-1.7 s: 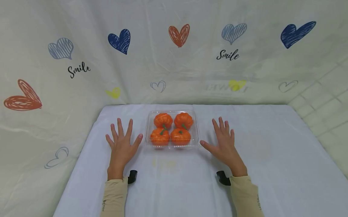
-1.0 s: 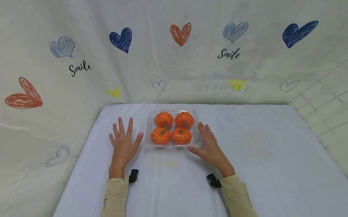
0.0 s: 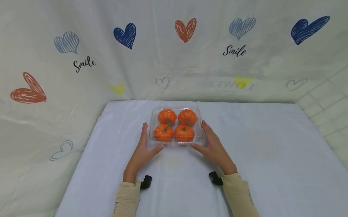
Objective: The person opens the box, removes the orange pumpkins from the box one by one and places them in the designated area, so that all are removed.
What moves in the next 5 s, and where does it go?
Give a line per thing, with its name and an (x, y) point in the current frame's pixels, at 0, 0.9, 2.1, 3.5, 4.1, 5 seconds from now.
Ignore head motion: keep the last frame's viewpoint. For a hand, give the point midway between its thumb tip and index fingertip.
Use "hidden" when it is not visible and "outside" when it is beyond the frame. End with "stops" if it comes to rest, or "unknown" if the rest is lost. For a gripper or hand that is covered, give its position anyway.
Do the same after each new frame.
right hand: (201, 134) (200, 134) (203, 131) (212, 100) (211, 98) (211, 108)

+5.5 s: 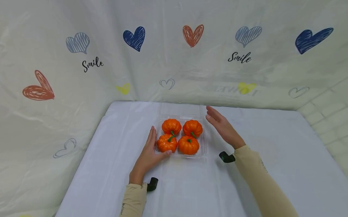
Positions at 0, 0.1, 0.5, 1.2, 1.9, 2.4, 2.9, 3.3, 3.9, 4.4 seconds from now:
small orange pumpkin: (192, 128) (192, 128) (192, 128) (193, 129) (195, 123) (199, 122) (208, 122) (216, 125) (220, 130) (218, 133)
right hand: (211, 111) (207, 112) (195, 119) (197, 126) (200, 121) (205, 118) (216, 119) (226, 121) (230, 127) (228, 130)

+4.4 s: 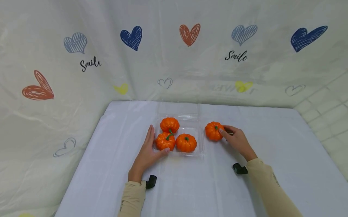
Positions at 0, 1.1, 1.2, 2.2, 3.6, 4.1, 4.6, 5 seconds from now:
right hand: (225, 128) (232, 121) (232, 118) (219, 116) (190, 129) (186, 136) (186, 140) (186, 139)

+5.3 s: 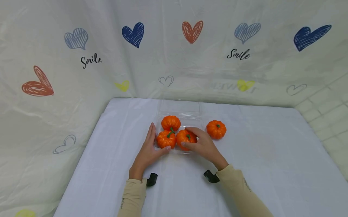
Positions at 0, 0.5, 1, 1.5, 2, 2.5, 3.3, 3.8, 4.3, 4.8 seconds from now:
small orange pumpkin: (186, 140) (189, 137) (196, 137) (205, 138) (213, 139) (221, 143) (221, 147) (221, 148) (220, 148) (213, 150)
right hand: (188, 136) (189, 135) (196, 134) (205, 135) (215, 137) (222, 140) (221, 145) (220, 146) (220, 147) (219, 136)

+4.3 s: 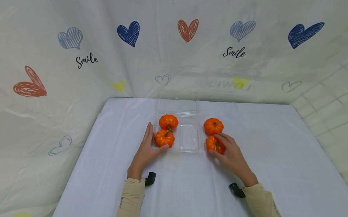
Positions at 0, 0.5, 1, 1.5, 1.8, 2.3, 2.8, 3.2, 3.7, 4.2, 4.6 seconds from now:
right hand: (217, 145) (216, 134) (203, 122) (189, 115) (182, 112) (171, 112) (168, 117) (168, 122) (171, 122) (172, 120) (176, 118)

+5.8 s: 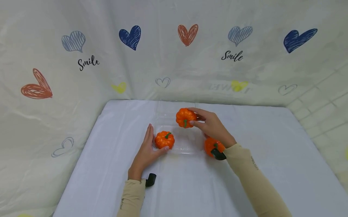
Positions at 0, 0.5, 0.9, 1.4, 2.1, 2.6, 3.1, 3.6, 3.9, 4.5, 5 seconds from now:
small orange pumpkin: (186, 118) (194, 119) (202, 118) (210, 117) (224, 120) (233, 123) (235, 129) (234, 132) (234, 131) (231, 130) (231, 130)
right hand: (193, 116) (201, 118) (211, 117) (221, 116) (236, 118) (246, 122) (247, 128) (246, 131) (245, 130) (244, 129) (246, 127)

